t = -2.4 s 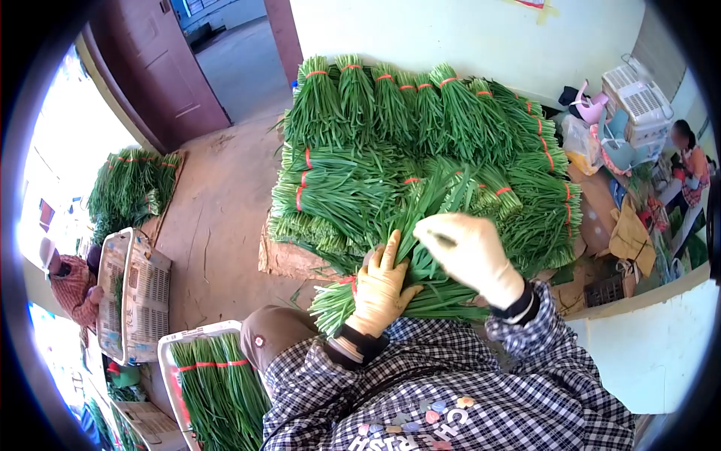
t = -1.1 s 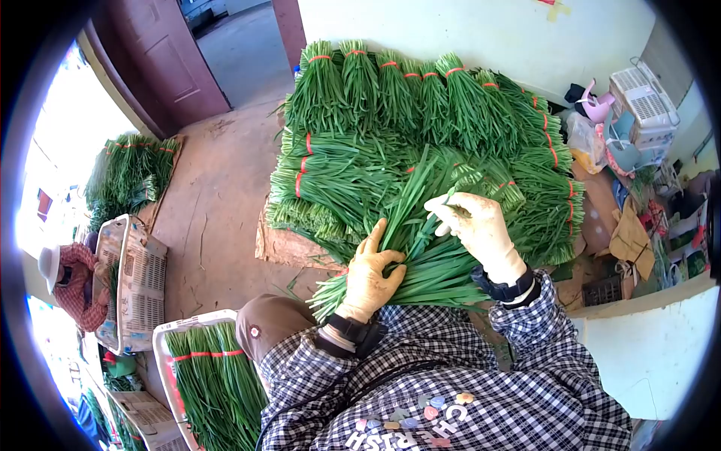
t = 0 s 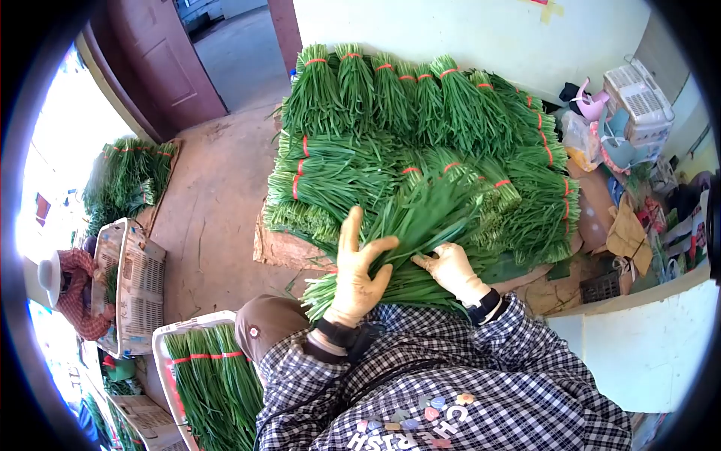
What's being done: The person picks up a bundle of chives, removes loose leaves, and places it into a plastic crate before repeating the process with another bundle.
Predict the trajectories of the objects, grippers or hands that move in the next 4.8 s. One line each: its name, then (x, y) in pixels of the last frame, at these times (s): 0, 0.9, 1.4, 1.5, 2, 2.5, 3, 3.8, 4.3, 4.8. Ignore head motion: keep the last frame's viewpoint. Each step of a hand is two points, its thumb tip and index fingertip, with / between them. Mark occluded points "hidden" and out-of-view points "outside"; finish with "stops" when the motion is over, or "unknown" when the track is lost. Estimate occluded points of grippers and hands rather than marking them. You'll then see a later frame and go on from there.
chive bundle with red band: (403, 250) (413, 240) (397, 237) (389, 243) (393, 240) (392, 251) (406, 253) (277, 232) (146, 335) outside
loose chive leaf: hidden (364, 280) (543, 241) (572, 259) (544, 321) hidden hidden hidden hidden hidden
left hand: (387, 264)/(389, 233) (389, 268)/(376, 245) (379, 269)/(375, 248) (374, 267)/(370, 248) (372, 260)/(372, 251) (373, 278)/(372, 251) (383, 284)/(373, 244) (332, 285)/(307, 250) (222, 368)/(178, 353) (197, 361)/(186, 359)
right hand: (415, 256)/(415, 246) (402, 270)/(404, 267) (480, 264)/(470, 255) (538, 279)/(532, 280) (519, 336)/(525, 328) (432, 253)/(428, 241) (462, 263)/(448, 252) (374, 273)/(369, 245) (178, 376)/(144, 349) outside

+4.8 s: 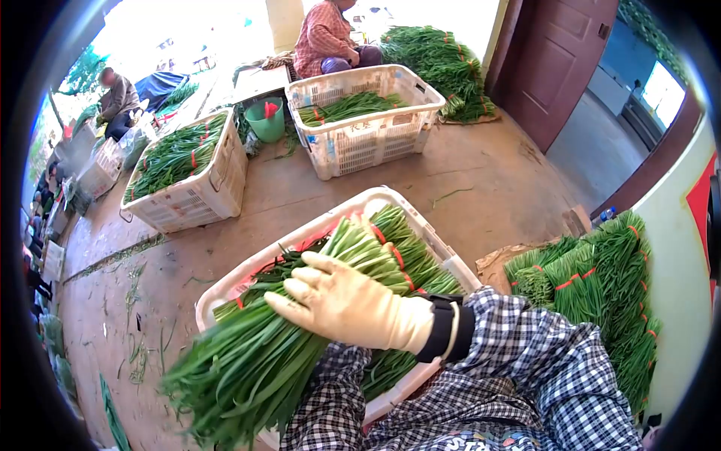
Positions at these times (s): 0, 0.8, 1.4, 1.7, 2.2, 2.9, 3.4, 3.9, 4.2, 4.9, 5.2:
chive bundle with red band: (287, 333) (327, 260) (325, 265) (327, 262) (324, 256) stops
chive bundle with red band: (577, 302) (577, 302) (577, 302) (577, 302) (577, 302) (577, 302) (569, 304) (572, 303) (570, 348) (571, 315) (555, 309)
left hand: (407, 265)/(391, 245) (391, 262)/(371, 253) (359, 267)/(340, 235) (358, 266)/(338, 236) (353, 264)/(336, 236) (411, 293)/(418, 263) (443, 337)/(449, 311) (542, 322)/(544, 307) (561, 314)/(583, 329) (572, 342)/(572, 328) (552, 345)/(563, 328)
right hand: (308, 311)/(271, 291) (357, 229)/(339, 217) (356, 235)/(346, 229) (358, 232)/(349, 211) (374, 233)/(367, 208) (572, 315)/(584, 302) (558, 289)/(575, 273) (574, 309)/(591, 280) (581, 356)/(603, 325) (593, 370)/(596, 355) (569, 380)/(574, 368)

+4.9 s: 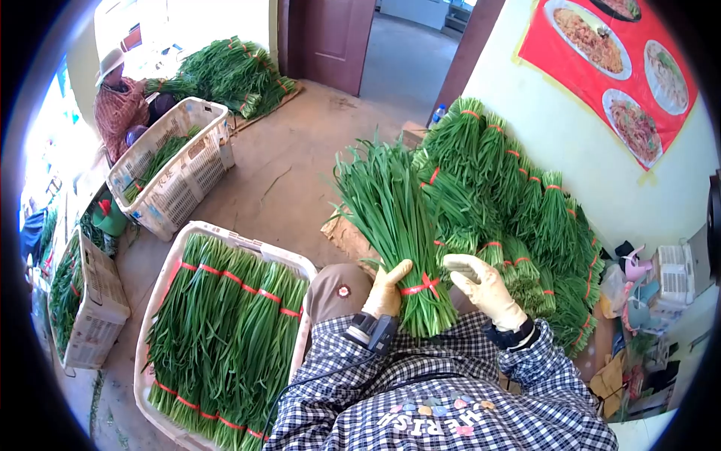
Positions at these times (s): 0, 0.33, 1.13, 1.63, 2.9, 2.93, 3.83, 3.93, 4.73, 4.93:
chive bundle with red band: (400, 231) (380, 235) (258, 214) (391, 229) (397, 240) (396, 239) (239, 299) (212, 327) (254, 398) (266, 387)
left hand: (409, 259)/(409, 242) (396, 271)/(396, 249) (288, 229)/(300, 218) (405, 262)/(395, 244) (399, 261)/(396, 247) (398, 257)/(395, 243) (258, 358)/(246, 316) (239, 387)/(215, 345) (272, 435)/(245, 402) (275, 430)/(254, 401)
right hand: (453, 273)/(449, 256) (436, 295)/(433, 281) (421, 250)/(413, 233) (407, 225)/(410, 201) (440, 223)/(462, 198) (446, 224)/(466, 198) (336, 332)/(323, 303) (335, 330)/(323, 308) (324, 331)/(311, 314) (332, 325)/(319, 310)

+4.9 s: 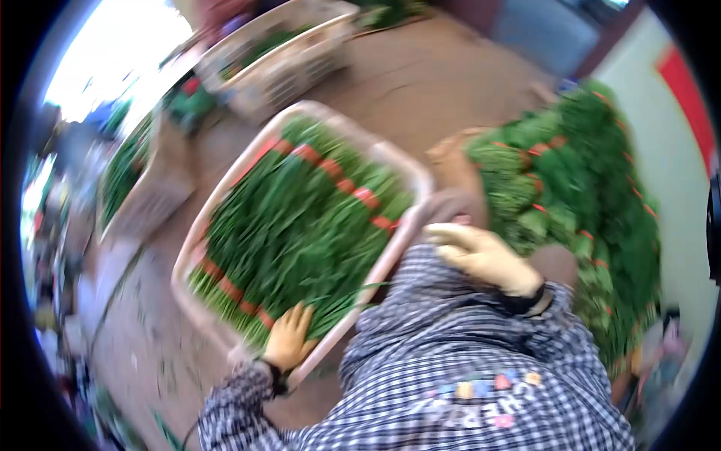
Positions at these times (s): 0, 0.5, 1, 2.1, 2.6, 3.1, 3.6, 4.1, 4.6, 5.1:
chive bundle with red band: (327, 293) (353, 270) hidden hidden hidden (338, 290) stops
chive bundle with red band: hidden (607, 302) (607, 302) (609, 301) (608, 330) (620, 272) (557, 218) (559, 215) (576, 225) (580, 219)
left hand: (314, 340)/(306, 305) (333, 287)/(320, 279) (504, 281)/(513, 260) (512, 289)/(520, 273) (519, 277)/(531, 258) (592, 285)/(589, 281) (551, 234)/(554, 225) (549, 237)/(552, 227) (558, 248)/(562, 235) (562, 227)/(562, 218)
right hand: (441, 251)/(430, 229) (585, 247)/(586, 234) (614, 338)/(617, 343) (601, 309)/(613, 313) (607, 349)/(592, 350) (621, 334)/(598, 305) (587, 277)/(588, 259) (561, 251)/(562, 244) (603, 249)/(602, 232) (599, 232)/(603, 216)

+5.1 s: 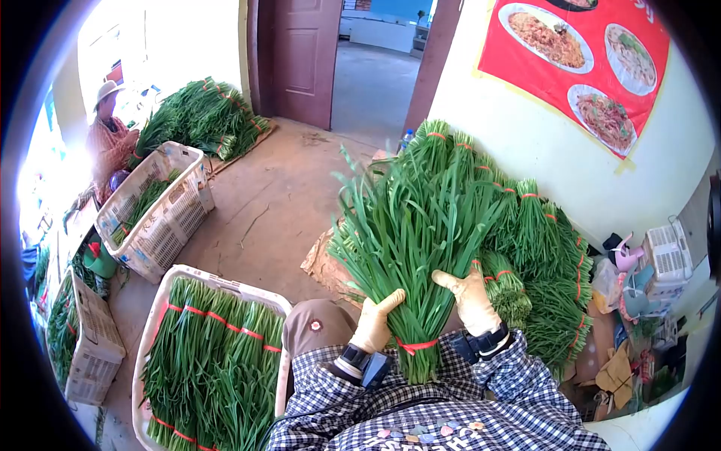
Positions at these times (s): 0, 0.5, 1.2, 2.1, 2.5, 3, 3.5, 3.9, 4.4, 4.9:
chive bundle with red band: (417, 271) (420, 264) (496, 311) (501, 316) (503, 311) (502, 308) (499, 305) (498, 309) (501, 307) (516, 302)
left hand: (401, 289)/(403, 279) (400, 285)/(403, 274) (462, 297)/(451, 275) (462, 337)/(474, 322) (462, 342)/(473, 322) (463, 341)/(474, 322) (465, 341)/(475, 321) (463, 339)/(475, 320) (476, 329)/(480, 279) (477, 300)/(479, 292)
right hand: (435, 272)/(439, 254) (446, 273)/(452, 251) (492, 328)/(490, 319) (488, 341)/(483, 335) (526, 343)/(524, 334) (501, 326)/(504, 318) (501, 323)/(500, 322) (523, 356)/(515, 360) (503, 318)/(494, 310) (499, 332)/(505, 315)

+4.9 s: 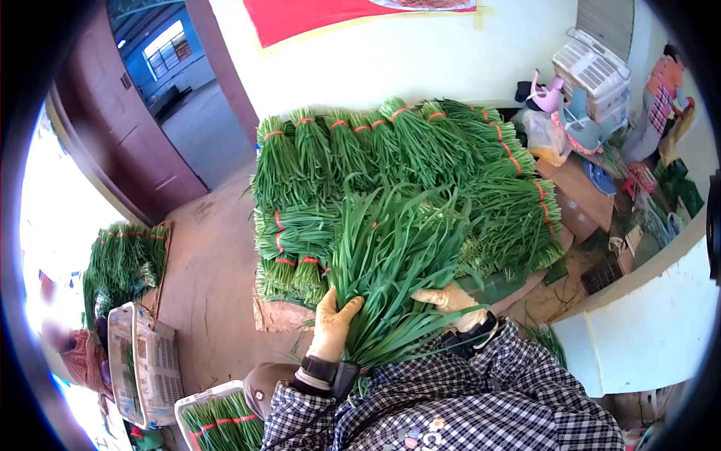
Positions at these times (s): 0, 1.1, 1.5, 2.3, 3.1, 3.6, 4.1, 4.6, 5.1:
chive bundle with red band: (389, 282) (432, 278) (426, 282) (414, 284) (392, 296) (398, 301) (396, 299) (405, 303) (386, 299)
loose chive leaf: hidden hidden hidden hidden (417, 339) (410, 363) (545, 332) hidden hidden
left hand: (359, 294)/(359, 282) (419, 244)/(423, 239) (408, 243)/(414, 238) (400, 273)/(395, 239) (379, 317)/(370, 274) (372, 317)/(369, 279) (371, 311)/(353, 272) (377, 301)/(363, 279) (357, 307)/(352, 288)
right hand: (415, 304)/(405, 286) (428, 283)/(417, 275) (492, 234)/(492, 220) (410, 276)/(403, 280) (404, 316)/(386, 305) (402, 343)/(382, 330) (551, 313)/(547, 315) (458, 322)/(452, 303) (444, 312)/(422, 297)

